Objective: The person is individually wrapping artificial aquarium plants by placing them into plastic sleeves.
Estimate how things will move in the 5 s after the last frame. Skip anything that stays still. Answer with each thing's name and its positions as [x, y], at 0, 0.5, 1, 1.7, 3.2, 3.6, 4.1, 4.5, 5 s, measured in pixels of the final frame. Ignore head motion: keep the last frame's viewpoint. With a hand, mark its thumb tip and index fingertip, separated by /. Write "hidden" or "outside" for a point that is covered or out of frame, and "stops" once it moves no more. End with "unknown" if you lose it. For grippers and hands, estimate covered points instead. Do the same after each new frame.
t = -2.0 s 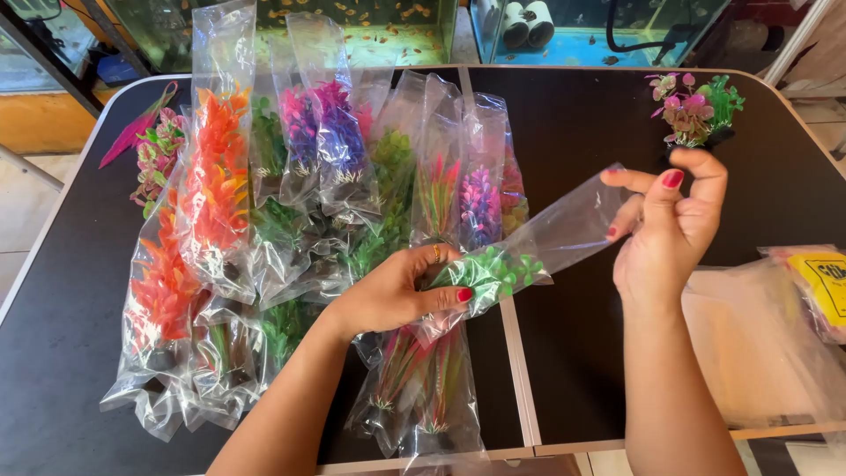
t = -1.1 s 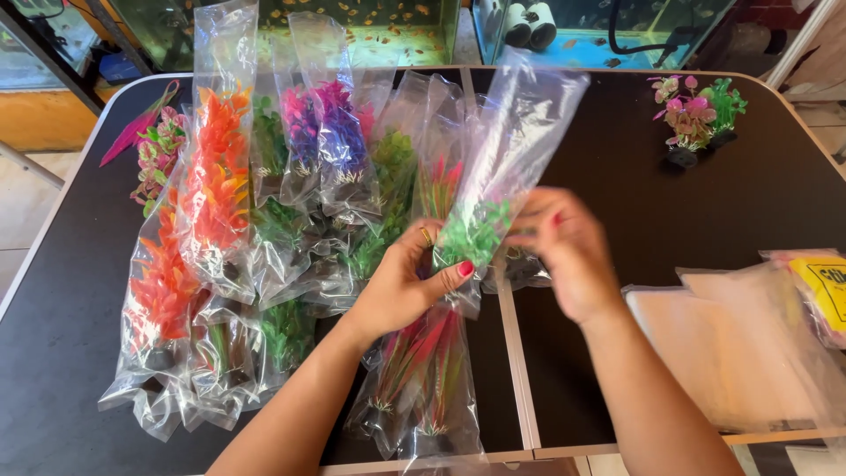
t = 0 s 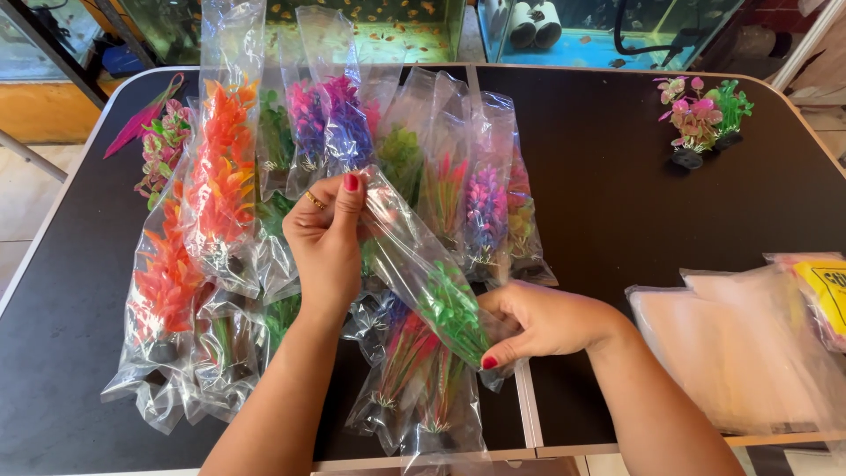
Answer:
green plant in clear sleeve: [436, 284] [459, 264] [446, 280] [482, 212] [533, 269] [533, 282] [535, 283] [447, 175] [452, 178]
left hand: [349, 181]/[366, 185] [395, 197]/[381, 164] [373, 188]/[378, 189] [488, 269]/[473, 242] [480, 334]/[457, 322] [475, 341]/[467, 328] [463, 336]/[462, 319] [451, 241]/[433, 228] [433, 226]/[426, 207]
right hand: [476, 368]/[475, 347] [496, 337]/[482, 320] [477, 355]/[508, 340] [465, 290]/[469, 272] [633, 179]/[612, 177] [591, 195]/[604, 166] [629, 169]/[622, 171] [551, 204]/[557, 189] [446, 262]/[443, 210]

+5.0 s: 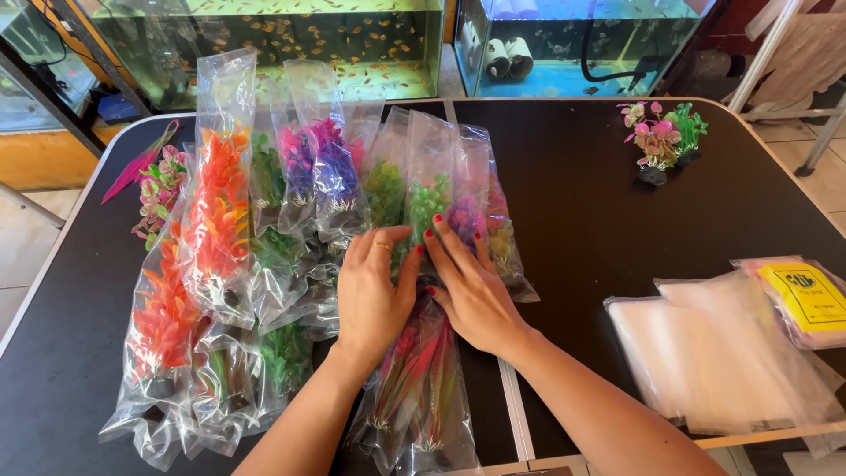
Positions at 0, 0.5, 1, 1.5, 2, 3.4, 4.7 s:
clear plastic sleeve: hidden hidden hidden hidden [692, 364] [727, 230] [445, 327]
left hand: [414, 250]/[407, 233] [430, 270]/[426, 236] [441, 277]/[433, 237] [461, 281]/[455, 242] [460, 281]/[464, 258] [466, 281]/[471, 266] [457, 262]/[452, 273]
right hand: [430, 283]/[423, 234] [430, 297]/[427, 242] [464, 300]/[449, 268] [650, 340]/[666, 320] [676, 370]/[679, 357] outside/[839, 194] [456, 259]/[448, 258]

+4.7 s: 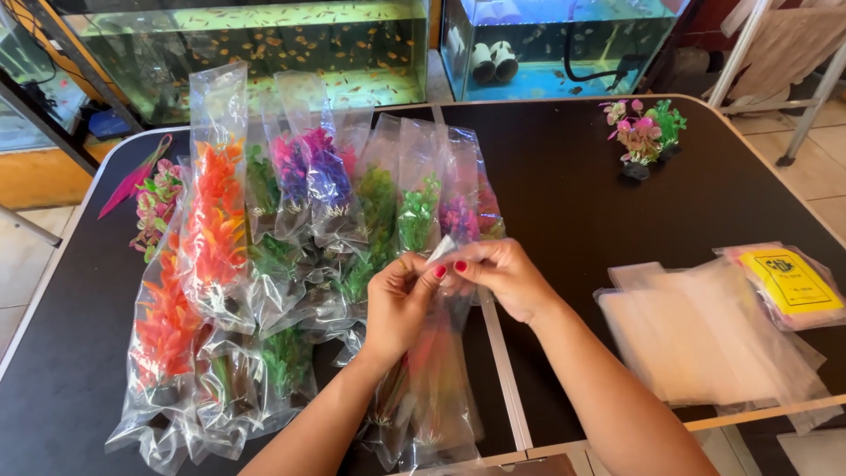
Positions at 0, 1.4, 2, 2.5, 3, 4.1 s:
clear plastic sleeve: [440, 331] [469, 313] [476, 282] [455, 251] [469, 257] [453, 327]
left hand: [450, 266]/[445, 277] [478, 308]/[463, 306] [478, 318]/[477, 314] [474, 294]/[471, 285] [463, 288]/[457, 303] [456, 267]/[447, 268]
right hand: [448, 263]/[440, 263] [467, 242]/[473, 242] [499, 217]/[493, 224] [452, 256]/[452, 254] [472, 234]/[465, 238] [445, 274]/[437, 269]

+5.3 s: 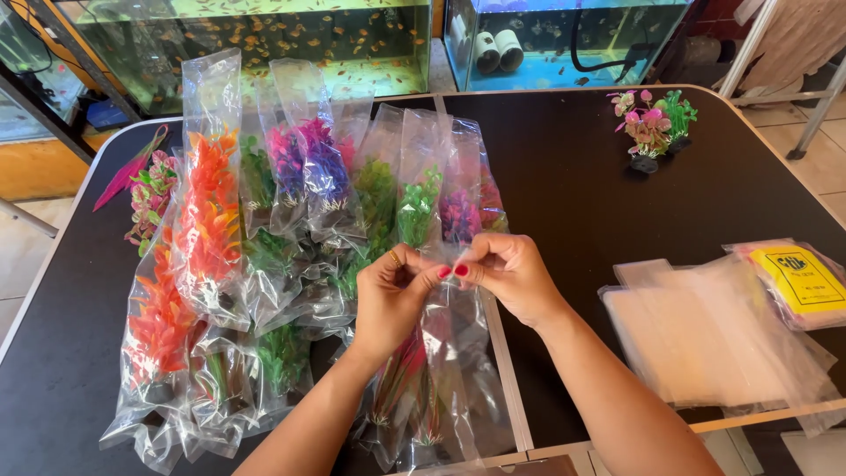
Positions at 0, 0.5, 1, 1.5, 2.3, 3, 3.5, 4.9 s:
clear plastic sleeve: [467, 350] [480, 342] [476, 347] [483, 337] [474, 323] [477, 324] [480, 336] [477, 328]
pink-leaved artificial plant: [646, 130] [646, 130] [646, 130] [646, 130] [642, 118] [626, 126] [579, 148] [519, 169]
green round-leaved artificial plant: [678, 118] [678, 118] [678, 118] [678, 118] [678, 118] [678, 118] [678, 118] [643, 92]
right hand: [452, 267]/[457, 261] [458, 257]/[472, 261] [459, 254]/[471, 260] [467, 236]/[460, 225] [639, 145]/[673, 142] [628, 176]/[634, 172] [590, 202]/[584, 186] [629, 134]/[641, 132]

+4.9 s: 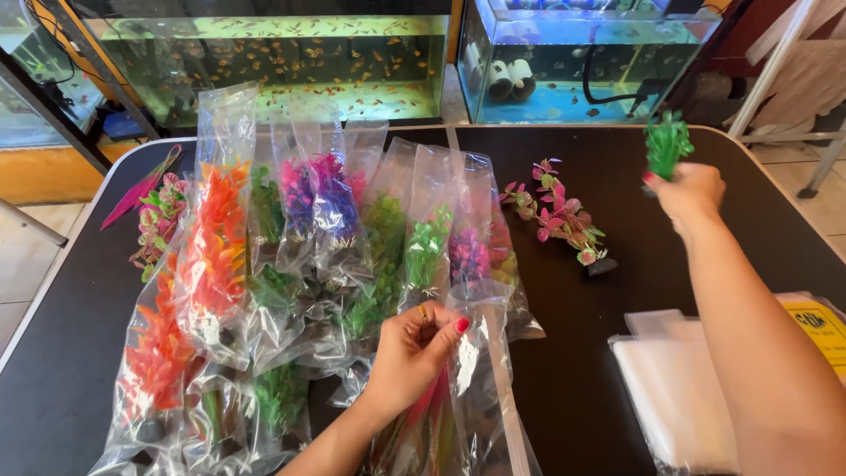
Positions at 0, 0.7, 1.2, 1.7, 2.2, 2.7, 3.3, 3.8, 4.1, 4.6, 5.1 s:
clear plastic sleeve: [486, 386] [494, 409] [480, 414] [478, 420] [471, 420] [462, 420] [443, 419] [441, 422] [442, 424] [506, 429] [468, 423]
green round-leaved artificial plant: [666, 149] [540, 305] [534, 327] [510, 376] [475, 371] [462, 422] [466, 386] [457, 363] [444, 385] [441, 412] [435, 397]
left hand: [461, 323]/[462, 333] [461, 320]/[461, 344] [470, 330]/[462, 333] [470, 328]/[458, 334] [470, 332]/[462, 308] [453, 312]/[465, 324] [477, 343]/[466, 299] [473, 324]/[459, 298] [459, 323]/[437, 324] [453, 318]/[442, 322] [457, 320]/[444, 298]
right hand: [645, 179]/[658, 177] [508, 266]/[513, 229] [508, 286]/[523, 261] [493, 303]/[508, 281] [479, 311]/[488, 289] [470, 319]/[472, 303] [465, 308]/[482, 318] [474, 312]/[473, 327] [456, 345]/[469, 328] [469, 304]/[477, 326] [467, 302]/[469, 324]

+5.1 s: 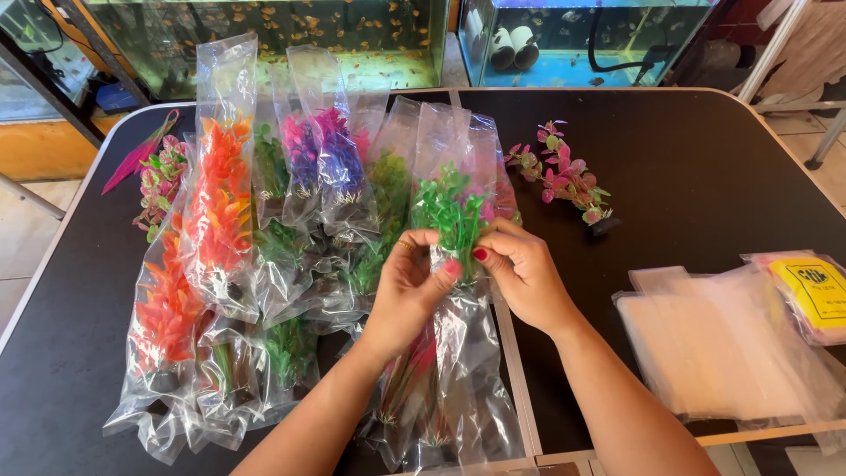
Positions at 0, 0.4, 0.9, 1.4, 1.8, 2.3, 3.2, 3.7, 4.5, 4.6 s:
clear plastic sleeve: [473, 360] [495, 349] [474, 352] [492, 349] [499, 347] [494, 348] [465, 361] [470, 355] [454, 363] [460, 360]
green round-leaved artificial plant: [457, 227] [432, 233] [448, 236] [448, 241] [454, 248] [457, 264] [447, 298] [450, 300] [450, 314] [448, 313]
left hand: [462, 262]/[448, 243] [453, 266]/[442, 263] [442, 251]/[436, 281] [444, 253]/[442, 246] [445, 254]/[443, 257] [451, 255]/[449, 257] [432, 255]/[436, 266] [444, 251]/[437, 260] [451, 259]/[448, 270] [448, 258]/[446, 269]
right hand: [471, 245]/[474, 267] [472, 247]/[474, 241] [449, 293]/[451, 285] [457, 272]/[448, 281] [449, 273]/[465, 282] [450, 272]/[455, 278] [453, 279]/[448, 257] [459, 268]/[450, 267] [447, 299]/[446, 280] [448, 295]/[453, 269]

